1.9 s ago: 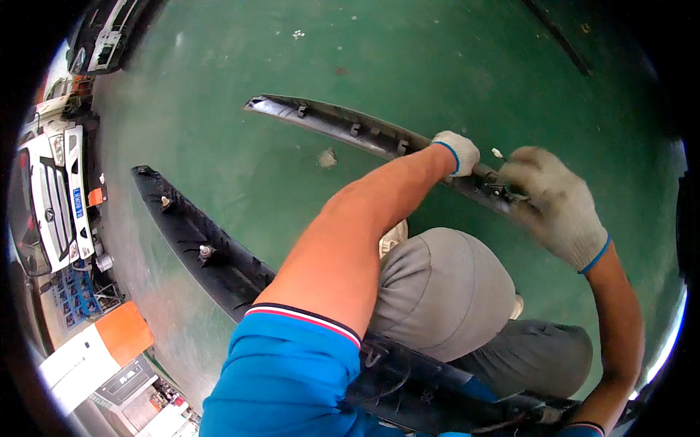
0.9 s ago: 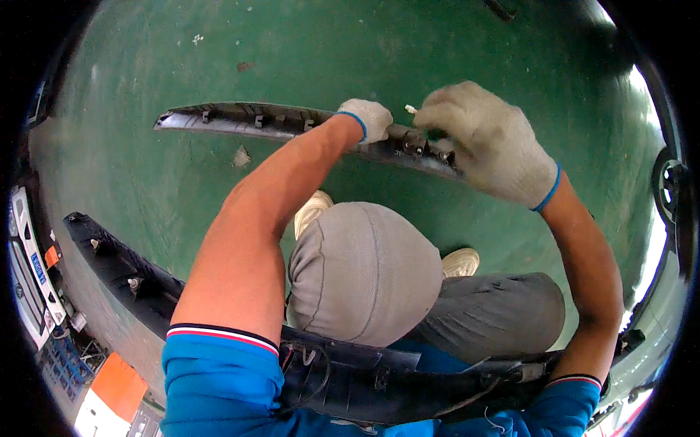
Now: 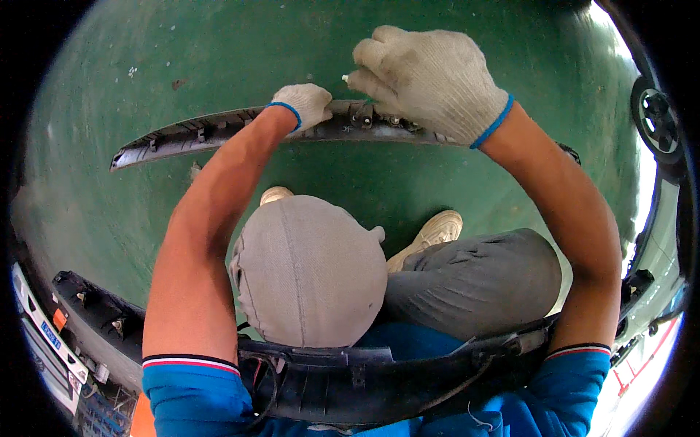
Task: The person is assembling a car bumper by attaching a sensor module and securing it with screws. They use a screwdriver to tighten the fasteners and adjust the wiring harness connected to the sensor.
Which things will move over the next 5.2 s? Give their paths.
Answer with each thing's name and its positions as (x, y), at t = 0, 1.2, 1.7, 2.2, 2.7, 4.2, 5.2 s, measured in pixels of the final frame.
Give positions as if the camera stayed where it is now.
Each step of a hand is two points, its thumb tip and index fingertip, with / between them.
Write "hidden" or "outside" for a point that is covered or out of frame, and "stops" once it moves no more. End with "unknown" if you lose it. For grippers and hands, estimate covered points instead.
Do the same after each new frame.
green-handled screwdriver: hidden (434, 60) (427, 74) (427, 74) (421, 75) (490, 104) (476, 114)
narrow white tailgate trim strip: (361, 123) (378, 126) (375, 126) stops
left hand: (329, 115)/(322, 109) (330, 115)/(319, 110) (329, 116)/(317, 110) (325, 119)/(314, 113) (321, 121)/(308, 117) (323, 115)/(307, 110) (323, 115)/(311, 109)
right hand: (376, 88)/(378, 71) (466, 82)/(463, 65) (415, 127)/(429, 126) (414, 126)/(422, 129) (439, 101)/(444, 85) (507, 97)/(507, 78) (480, 120)/(486, 98)

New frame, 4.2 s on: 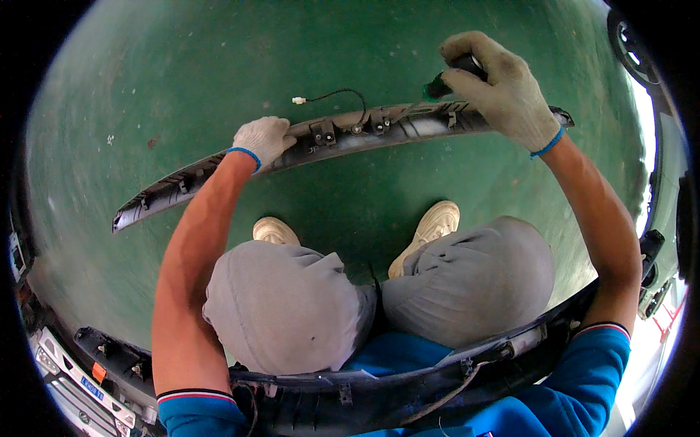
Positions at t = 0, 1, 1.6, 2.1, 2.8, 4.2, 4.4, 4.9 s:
green-handled screwdriver: (433, 90) (415, 109) (415, 105) (415, 107) (268, 146) (180, 190) (209, 179) (175, 191)
narrow white tailgate trim strip: (341, 137) (342, 137) (341, 137) (342, 136) (339, 138) (322, 140) stops
right hand: (455, 74)/(453, 53) (431, 110)/(434, 82) (447, 106)/(429, 79) (457, 99)/(433, 77) (391, 98)/(375, 75) (323, 130)/(290, 120) (346, 124)/(317, 107) (332, 120)/(292, 114)

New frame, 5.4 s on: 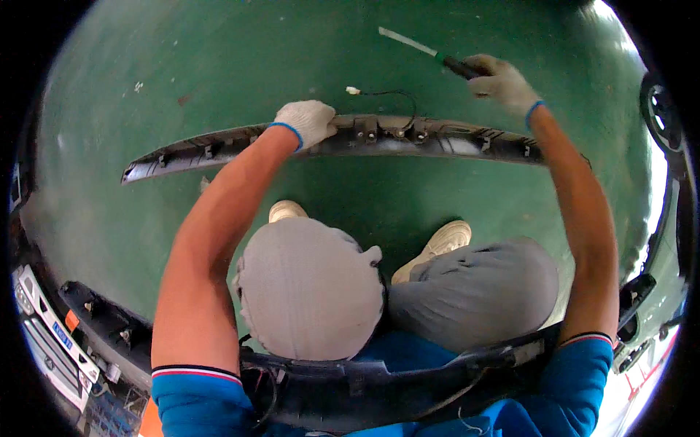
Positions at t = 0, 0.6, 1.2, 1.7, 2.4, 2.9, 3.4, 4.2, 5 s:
green-handled screwdriver: (442, 58) (416, 67) stops
narrow white tailgate trim strip: (381, 139) (377, 140) (375, 145) (376, 145) (383, 145) (384, 145) (383, 141) (375, 155) (374, 162)
sensor switch module with cable and white plug: (394, 129) (394, 129) (394, 129) (394, 129) (394, 129) (394, 129) (394, 129) (394, 129) (379, 145)
left hand: (334, 131)/(320, 125) (331, 131)/(319, 126) (329, 135)/(318, 129) (330, 133)/(326, 119) (355, 142)/(353, 135) (354, 137)/(349, 128) (354, 121)/(346, 107) (346, 160)/(342, 137) (363, 156)/(341, 139)
right hand: (475, 84)/(467, 68) (419, 141)/(418, 135) (417, 143)/(416, 139) (441, 131)/(430, 113) (428, 144)/(430, 141) (428, 129)/(428, 125) (448, 141)/(445, 125) (446, 156)/(445, 152) (412, 120)/(420, 96)

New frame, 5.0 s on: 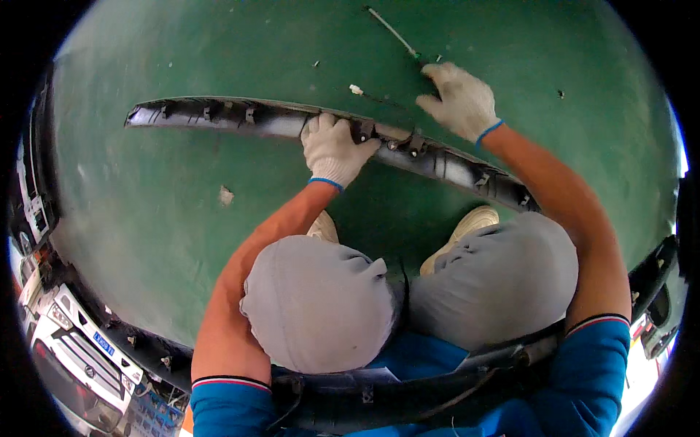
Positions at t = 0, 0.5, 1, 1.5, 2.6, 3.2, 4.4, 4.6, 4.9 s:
narrow white tailgate trim strip: (385, 151) (385, 146) (388, 144) (390, 143) (353, 242) stops
wide white and black trim panel with wiring: (377, 404) (377, 404) (377, 404) (377, 404) (377, 404) (377, 404) (376, 354) (369, 372) (374, 436)
sensor switch module with cable and white plug: (389, 138) (388, 132) (389, 131) (385, 125) (391, 90) (409, 68) (521, 318) (537, 325) (508, 374)
left hand: (373, 146)/(348, 130) (374, 139)/(346, 115) (373, 139)/(347, 112) (365, 126)/(347, 110) (332, 105)/(285, 73) (173, 376)/(174, 349) (27, 233)/(25, 204) (35, 255)/(32, 215) (53, 312)/(41, 258)
right hand: (422, 105)/(428, 77) (413, 150)/(428, 139) (449, 157)/(446, 142) (459, 159)/(453, 147) (411, 93)/(401, 88) (466, 96)/(422, 65) (537, 363)/(554, 319) (530, 374)/(559, 317) (500, 401)/(522, 366)

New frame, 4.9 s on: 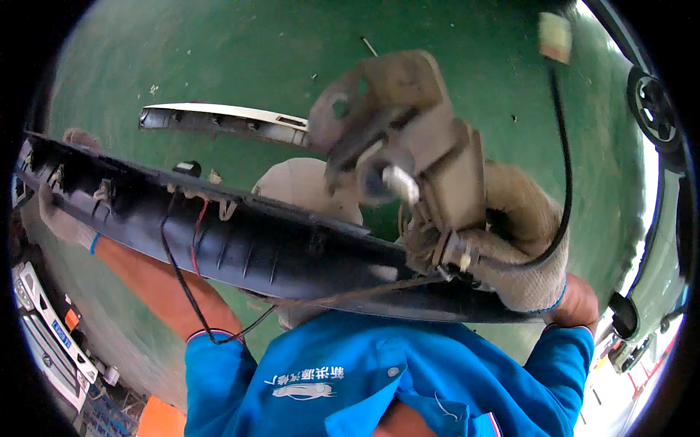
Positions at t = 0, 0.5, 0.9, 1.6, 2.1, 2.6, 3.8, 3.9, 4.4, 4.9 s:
wide white and black trim panel with wiring: (323, 260) (331, 256) (342, 221) (267, 197) (313, 207) (312, 236) (346, 235) (350, 235) (380, 189) (389, 185)
sensor switch module with cable and white plug: (421, 164) (370, 352) (364, 405) (376, 260) (443, 171) (414, 142) (411, 128) (415, 124) (405, 271) (415, 236)
left hand: (43, 193)/(53, 148) (50, 163)/(61, 115) (48, 124)/(63, 89) (56, 150)/(64, 115) (66, 151)/(76, 116) (68, 202)/(82, 156) (398, 325)/(395, 304) (405, 322)/(409, 297) (429, 276)/(433, 236) (447, 270)/(435, 227)
right hand: (445, 251)/(444, 192) (440, 356)/(407, 319) (430, 386)/(416, 369) (419, 325)/(419, 275) (468, 260)/(479, 195) (456, 205)/(440, 162) (436, 195)/(429, 155) (441, 216)/(436, 163) (448, 305)/(444, 258) (450, 287)/(457, 244)

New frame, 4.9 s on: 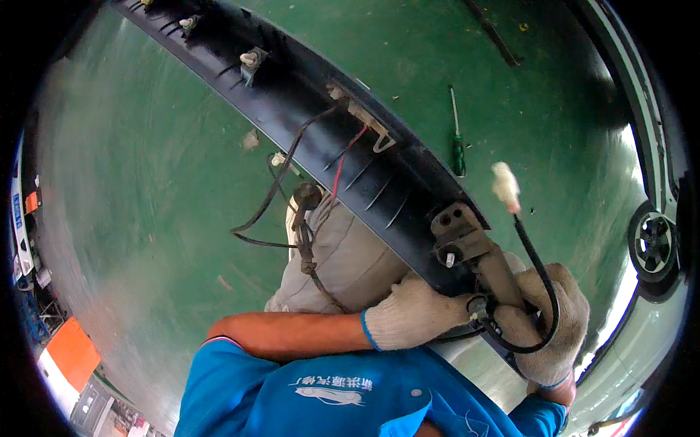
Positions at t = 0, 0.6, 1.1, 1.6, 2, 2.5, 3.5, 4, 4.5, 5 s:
wide white and black trim panel with wiring: (416, 219) (404, 222) (456, 264) (465, 268) (457, 261) (444, 261) (461, 255) (443, 240) (440, 241) (412, 210)
sensor switch module with cable and white plug: (487, 268) (472, 265) (469, 267) (456, 273) (457, 272) (458, 264) (468, 273) (473, 281) (474, 280) (488, 257)
left hand: (474, 306)/(473, 269) (478, 311)/(480, 278) (484, 310)/(474, 235) (486, 315)/(454, 225) (487, 313)/(456, 225) (468, 317)/(465, 228) (497, 317)/(460, 224) (487, 315)/(461, 231) (480, 316)/(470, 238) (476, 268)/(449, 212)
right hand: (498, 314)/(516, 283) (496, 310)/(511, 266) (535, 327)/(550, 299) (476, 357)/(479, 346) (498, 362)/(507, 348) (513, 334)/(529, 310) (504, 333)/(524, 279) (492, 337)/(517, 269) (500, 310)/(504, 262) (506, 298)/(492, 264)

